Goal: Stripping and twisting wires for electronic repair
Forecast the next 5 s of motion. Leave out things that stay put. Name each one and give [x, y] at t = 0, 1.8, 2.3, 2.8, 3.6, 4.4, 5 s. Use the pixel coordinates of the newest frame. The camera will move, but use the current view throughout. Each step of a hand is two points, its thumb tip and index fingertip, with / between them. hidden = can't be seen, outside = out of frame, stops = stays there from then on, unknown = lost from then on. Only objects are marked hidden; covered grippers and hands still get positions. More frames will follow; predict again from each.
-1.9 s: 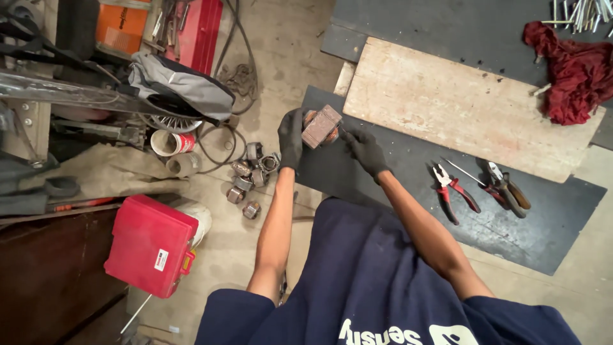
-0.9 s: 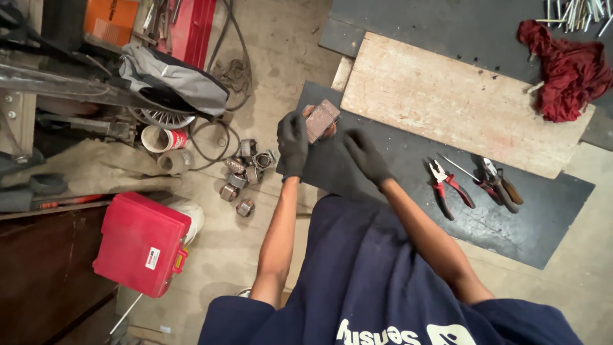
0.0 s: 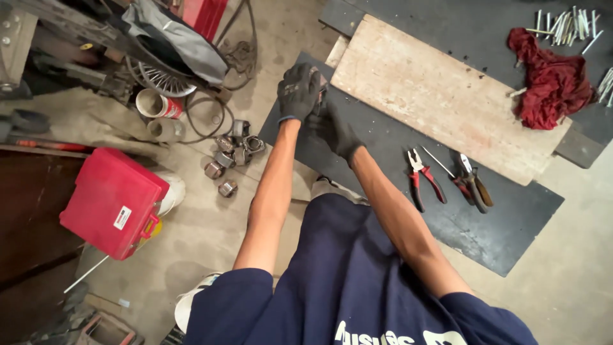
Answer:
thin copper wire: hidden hidden [394, 148] [466, 207] [458, 196] [450, 234] [454, 218]
left hand: [319, 73]/[310, 68] [311, 70]/[305, 74] [396, 159]/[388, 149] [460, 213]/[458, 207] [462, 199]/[456, 200] [457, 210]/[466, 215] [476, 232]/[475, 244]

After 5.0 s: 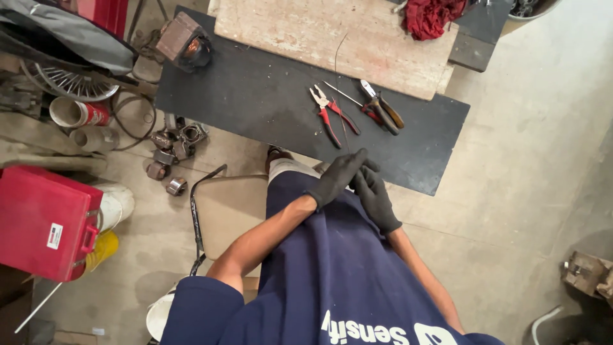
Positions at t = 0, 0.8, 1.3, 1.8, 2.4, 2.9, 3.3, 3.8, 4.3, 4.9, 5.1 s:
thin copper wire: [346, 142] [337, 148] [338, 138] [347, 144] [339, 145] [345, 143] [263, 94] [257, 89] [268, 80] [262, 81] [267, 65]
left hand: [368, 150]/[374, 164] [322, 88]/[327, 95] [296, 86]/[304, 94] [362, 147]/[368, 159] [327, 101]/[333, 115] [307, 103]/[312, 116] [307, 86]/[310, 105] [293, 107]/[294, 115] [252, 73]/[261, 77] [255, 72]/[267, 75] [257, 71]/[267, 80]
right hand: [355, 170]/[349, 183] [360, 188]/[356, 199] [386, 176]/[377, 188] [365, 166]/[357, 176] [363, 181]/[361, 189] [395, 150]/[390, 155] [308, 101]/[312, 87] [269, 81]/[266, 82] [257, 87]/[260, 90] [250, 96]/[254, 101] [253, 94]/[250, 98]

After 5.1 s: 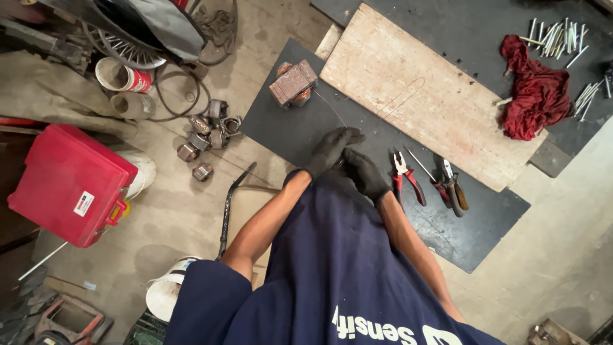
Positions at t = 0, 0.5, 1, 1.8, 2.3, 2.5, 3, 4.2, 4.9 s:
thin copper wire: [364, 127] [350, 133] [352, 128] [322, 95] [329, 84] [319, 90] [314, 87] [319, 85] [324, 87]
left hand: [352, 129]/[353, 133] [365, 141]/[357, 131] [369, 127]/[375, 140] [334, 100]/[341, 113] [275, 88]/[278, 93] [257, 54]/[262, 61] [282, 51]/[287, 62] [284, 75]/[283, 62] [285, 73]/[285, 58]
right hand: [344, 153]/[339, 155] [345, 153]/[344, 161] [347, 164]/[341, 156] [326, 120]/[327, 117] [321, 105]/[320, 108] [313, 96]/[316, 97] [311, 88]/[313, 97] stops

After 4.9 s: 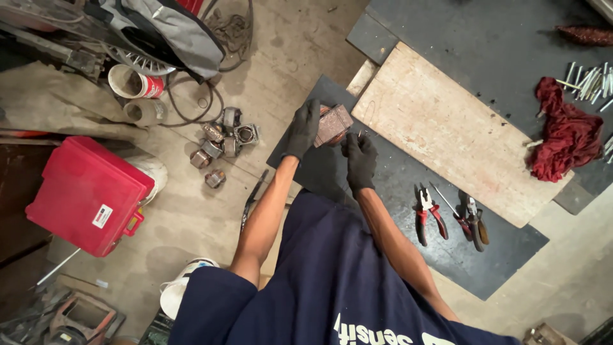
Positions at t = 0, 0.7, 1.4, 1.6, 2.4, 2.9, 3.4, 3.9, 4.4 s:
left hand: [318, 114]/[318, 100] [309, 105]/[311, 105] [313, 103]/[313, 102] [313, 103]/[313, 102] [328, 106]/[324, 103] [333, 108]/[330, 103] [337, 101]/[328, 93] [321, 110]/[325, 105] [329, 107]/[329, 98]

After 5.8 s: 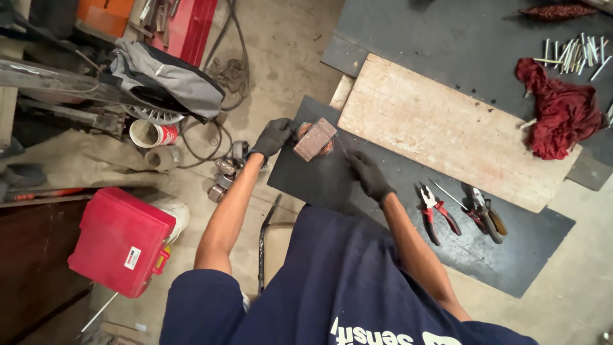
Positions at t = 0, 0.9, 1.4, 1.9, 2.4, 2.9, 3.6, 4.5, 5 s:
thin copper wire: [342, 147] [425, 229] [441, 252] [422, 229] [464, 276] [449, 259] [473, 290] [461, 273] [510, 305]
left hand: [294, 127]/[296, 127] [415, 215]/[412, 215] [436, 218]/[441, 232] [391, 176]/[389, 186] [432, 204]/[426, 226] [435, 212]/[425, 226] [456, 242]/[453, 261] [407, 211]/[407, 223] [478, 265]/[471, 266]
right hand: [345, 153]/[344, 156] [440, 251]/[432, 259] [449, 260]/[437, 263] [449, 261]/[439, 256] [470, 286]/[477, 299] [469, 272]/[469, 285] [486, 299]/[481, 313] [489, 304]/[487, 321] [526, 310]/[511, 319]

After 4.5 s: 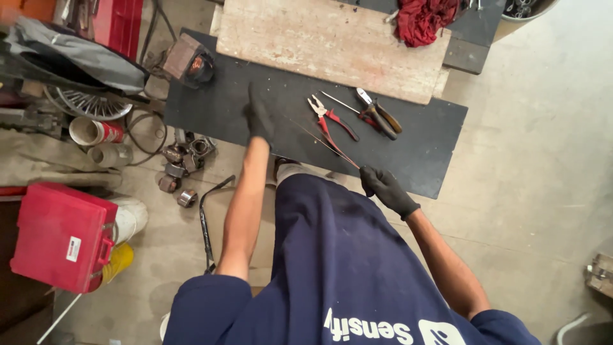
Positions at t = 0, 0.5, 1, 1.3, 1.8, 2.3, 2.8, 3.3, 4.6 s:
thin copper wire: [330, 146] [364, 152] [371, 152] [373, 159] [372, 161] [370, 161] [362, 163] [364, 161] [364, 154]
left hand: [263, 90]/[267, 104] [323, 116]/[320, 122] [355, 141]/[355, 141] [357, 159]/[361, 159] [368, 158]/[352, 163] [365, 167]/[353, 167] [356, 170]/[355, 165] [352, 164]/[355, 163] [360, 155]/[356, 155]
right hand: [362, 170]/[366, 189] [379, 152]/[373, 170] [381, 160]/[384, 154] [379, 170]/[384, 164] [379, 168]/[383, 161] [377, 162]/[381, 156] [367, 151]/[369, 145] [367, 167]/[369, 150] [367, 164]/[372, 149]

